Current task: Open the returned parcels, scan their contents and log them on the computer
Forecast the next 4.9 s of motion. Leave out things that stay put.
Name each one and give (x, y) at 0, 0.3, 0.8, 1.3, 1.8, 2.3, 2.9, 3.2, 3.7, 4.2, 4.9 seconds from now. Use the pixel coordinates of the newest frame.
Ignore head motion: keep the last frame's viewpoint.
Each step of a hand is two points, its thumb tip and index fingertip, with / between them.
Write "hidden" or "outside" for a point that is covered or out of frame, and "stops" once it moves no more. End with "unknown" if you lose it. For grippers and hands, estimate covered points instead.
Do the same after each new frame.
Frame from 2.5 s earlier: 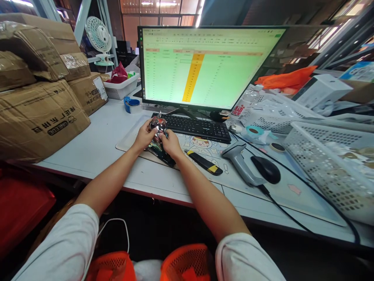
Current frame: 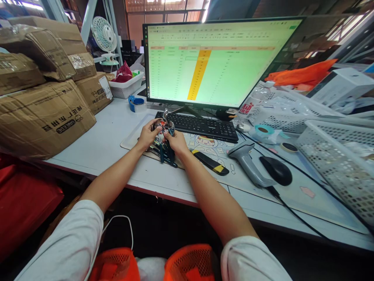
bunch of green-handled spoons: (164, 140) (164, 142) (162, 142) (159, 143) (159, 144) (157, 144) (145, 141) (134, 138) (122, 132) (126, 131) (126, 132)
left hand: (165, 127)/(163, 121) (163, 126)/(158, 121) (158, 127)/(156, 120) (154, 118)/(147, 119) (158, 117)/(156, 119) (154, 116)/(153, 117) (137, 114)/(136, 112) (127, 108)/(127, 109) (104, 111)/(105, 111) stops

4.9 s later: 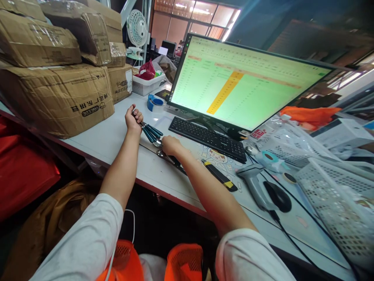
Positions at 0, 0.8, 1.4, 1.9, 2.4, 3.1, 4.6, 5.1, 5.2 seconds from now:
bunch of green-handled spoons: (148, 130) (159, 130) (159, 135) (172, 146) (178, 153) (178, 150) (178, 154) stops
left hand: (132, 106)/(134, 107) (149, 109)/(148, 108) (161, 117)/(160, 107) (176, 122)/(175, 112) (185, 132)/(185, 124) (182, 134)/(183, 126) (192, 137)/(192, 142) (198, 142)/(189, 144) (198, 141)/(190, 144)
right hand: (165, 150)/(163, 145) (170, 162)/(173, 160) (181, 151)/(183, 156) (184, 150)/(184, 154) (186, 149)/(182, 154) (191, 148)/(188, 153) (188, 146)/(188, 156) (185, 146)/(186, 156) (186, 145)/(185, 154)

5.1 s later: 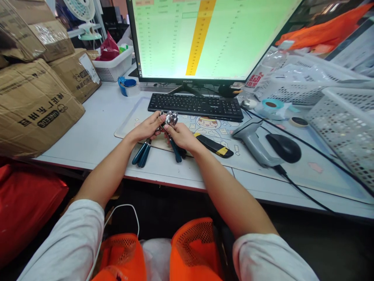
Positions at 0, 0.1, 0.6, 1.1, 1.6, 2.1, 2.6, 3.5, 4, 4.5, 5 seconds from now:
bunch of green-handled spoons: (160, 137) (160, 137) (158, 140) (158, 136) (161, 139) (166, 144) (167, 147) (164, 143) stops
black computer mouse: (284, 148) (284, 148) (284, 148) (284, 148) (288, 142) stops
left hand: (170, 115)/(165, 122) (170, 115)/(165, 121) (171, 116)/(170, 117) (157, 118)/(157, 113) (155, 118)/(157, 115) (163, 122)/(165, 121) (166, 120)/(168, 122) (163, 112)/(157, 101) (164, 113)/(159, 99) (167, 113)/(162, 100) (167, 112)/(161, 102)
right hand: (160, 125)/(165, 136) (161, 123)/(165, 133) (154, 133)/(161, 129) (152, 136)/(154, 123) (276, 133)/(277, 128) (278, 141)/(277, 133) (281, 141)/(281, 133) (278, 142)/(280, 134) (283, 121)/(289, 112) (184, 109)/(183, 103) (175, 108)/(174, 104)

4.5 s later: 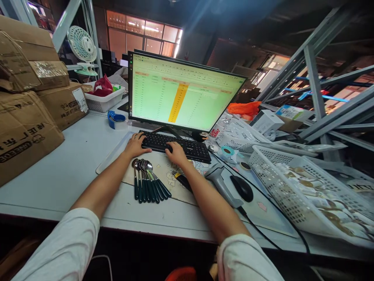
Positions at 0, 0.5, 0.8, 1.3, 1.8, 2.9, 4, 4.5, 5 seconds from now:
right hand: (167, 149)/(166, 144) (159, 146)/(158, 142) (164, 143)/(162, 140) (174, 144)/(176, 141) (160, 146)/(161, 142) (158, 144)/(157, 142) (162, 148)/(160, 143) (165, 145)/(163, 140) (170, 143)/(171, 138)

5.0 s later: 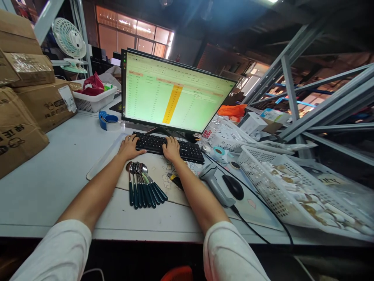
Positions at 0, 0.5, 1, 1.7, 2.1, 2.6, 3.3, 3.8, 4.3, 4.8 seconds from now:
left hand: (145, 150)/(139, 140) (145, 150)/(140, 138) (148, 148)/(143, 137) (147, 144)/(142, 137) (147, 145)/(142, 138) (143, 142)/(140, 139) (134, 140)/(137, 137) (143, 143)/(140, 136) stops
right hand: (164, 145)/(165, 139) (199, 157)/(198, 150) (228, 182)/(228, 175) (228, 183)/(226, 176) (228, 183)/(226, 176) (227, 183)/(227, 175) (227, 183)/(227, 176) (235, 175)/(236, 170) (161, 149)/(159, 144) (154, 146)/(152, 143)

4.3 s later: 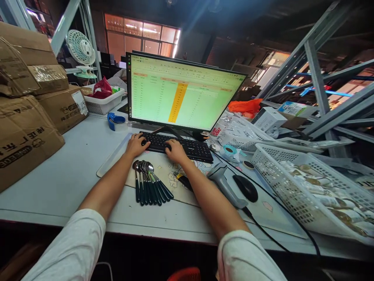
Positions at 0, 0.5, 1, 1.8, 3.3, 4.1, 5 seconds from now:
black computer mouse: (246, 188) (246, 188) (246, 188) (246, 188) (246, 188) (246, 188) (245, 179)
right hand: (167, 148)/(165, 143) (160, 145)/(159, 142) (169, 145)/(168, 143) (167, 144)/(166, 142) (161, 148)/(158, 142) (170, 143)/(168, 140) (239, 176)/(238, 169)

